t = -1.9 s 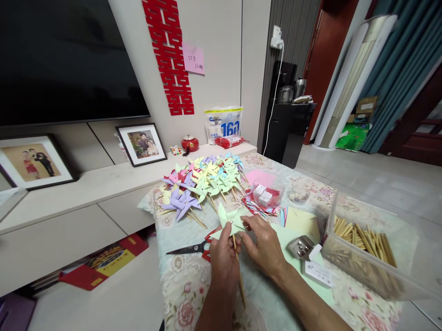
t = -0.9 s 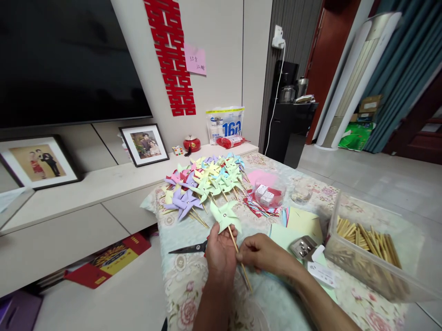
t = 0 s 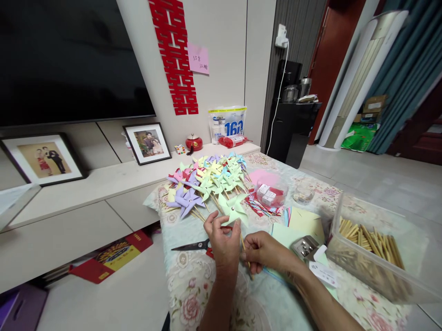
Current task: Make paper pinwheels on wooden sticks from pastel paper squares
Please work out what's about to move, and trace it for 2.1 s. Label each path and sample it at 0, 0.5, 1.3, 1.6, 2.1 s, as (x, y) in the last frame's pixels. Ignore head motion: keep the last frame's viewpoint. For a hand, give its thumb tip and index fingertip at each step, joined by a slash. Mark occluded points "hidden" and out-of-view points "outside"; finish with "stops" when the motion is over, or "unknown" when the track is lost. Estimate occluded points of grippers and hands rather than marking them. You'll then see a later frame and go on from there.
light green paper pinwheel on a wooden stick: (233, 211) (231, 213) (233, 209) (232, 211) (244, 188)
left hand: (239, 220)/(229, 219) (235, 219)/(229, 221) (224, 219)/(216, 206) (229, 220)/(225, 213) (241, 228)/(238, 216)
right hand: (237, 260)/(247, 259) (240, 262)/(247, 261) (261, 230)/(259, 238) (268, 230)/(263, 235) (262, 215)/(265, 224)

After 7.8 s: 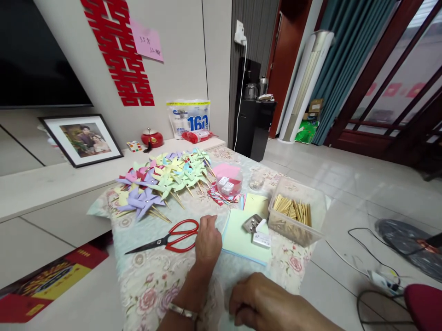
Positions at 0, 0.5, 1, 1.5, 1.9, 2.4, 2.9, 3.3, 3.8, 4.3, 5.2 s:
left hand: (211, 229)/(217, 217) (223, 238)/(233, 232) stops
right hand: (246, 324)/(232, 326) (251, 264)/(247, 269) (247, 194)/(248, 190) (252, 196)/(253, 193) (252, 194)/(253, 191) (253, 193)/(254, 190) (255, 194)/(256, 191) stops

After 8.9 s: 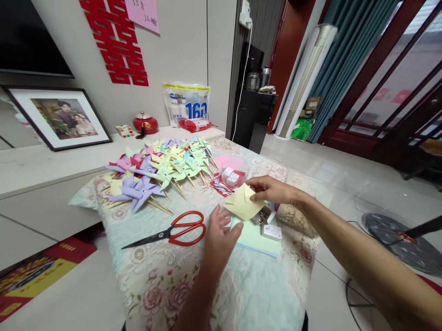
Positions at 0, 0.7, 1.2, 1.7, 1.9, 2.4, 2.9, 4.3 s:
yellow paper square: (243, 202) (226, 265) (223, 270) (222, 267) (219, 268) stops
left hand: (237, 221)/(219, 206) (216, 285)/(231, 272) (221, 295)/(228, 286) (213, 281)/(213, 260) (210, 281)/(207, 257) (205, 281)/(202, 263) (218, 307)/(224, 287) (219, 309)/(219, 287)
right hand: (252, 199)/(241, 194) (245, 265)/(235, 243) (242, 291)/(229, 277) (234, 268)/(226, 256) (233, 268)/(225, 253) (232, 269)/(223, 262) (234, 279)/(223, 278) (240, 277)/(228, 268)

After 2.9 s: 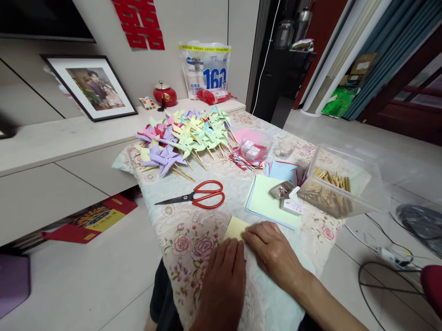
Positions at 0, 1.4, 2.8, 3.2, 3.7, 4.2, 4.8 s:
yellow paper square: (237, 231) (237, 232) (236, 240) (235, 239) (243, 248) (239, 238) (243, 242)
left hand: (236, 260)/(242, 246) (237, 262)/(237, 245) (237, 249)/(241, 245) (241, 254)/(245, 246) (237, 262)/(242, 241) (231, 246)/(236, 248) (240, 272)/(244, 255)
right hand: (251, 241)/(241, 238) (257, 240)/(246, 232) (252, 242)/(243, 239) (250, 243)/(241, 243) (245, 243)/(240, 240) (252, 238)/(240, 240) (255, 265)/(242, 254)

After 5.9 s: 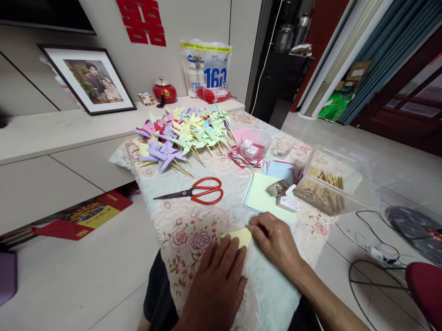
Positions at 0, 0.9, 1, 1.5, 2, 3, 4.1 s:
yellow paper square: (240, 237) (239, 237) (239, 237) (240, 240) (239, 238) (215, 237) (208, 251)
red-handled scissors: (191, 192) (191, 192) (191, 192) (191, 192) (191, 192) (191, 192) (208, 209)
left hand: (245, 274)/(247, 250) (244, 274)/(244, 251) (241, 273)/(242, 250) (233, 268)/(232, 244) (230, 269)/(231, 245) (213, 238)/(209, 243) (203, 250)/(203, 239)
right hand: (252, 225)/(251, 231) (257, 258)/(243, 247) (257, 258)/(244, 247) (261, 252)/(249, 242) (252, 234)/(240, 220) (226, 237)/(221, 217) (226, 226)/(221, 220)

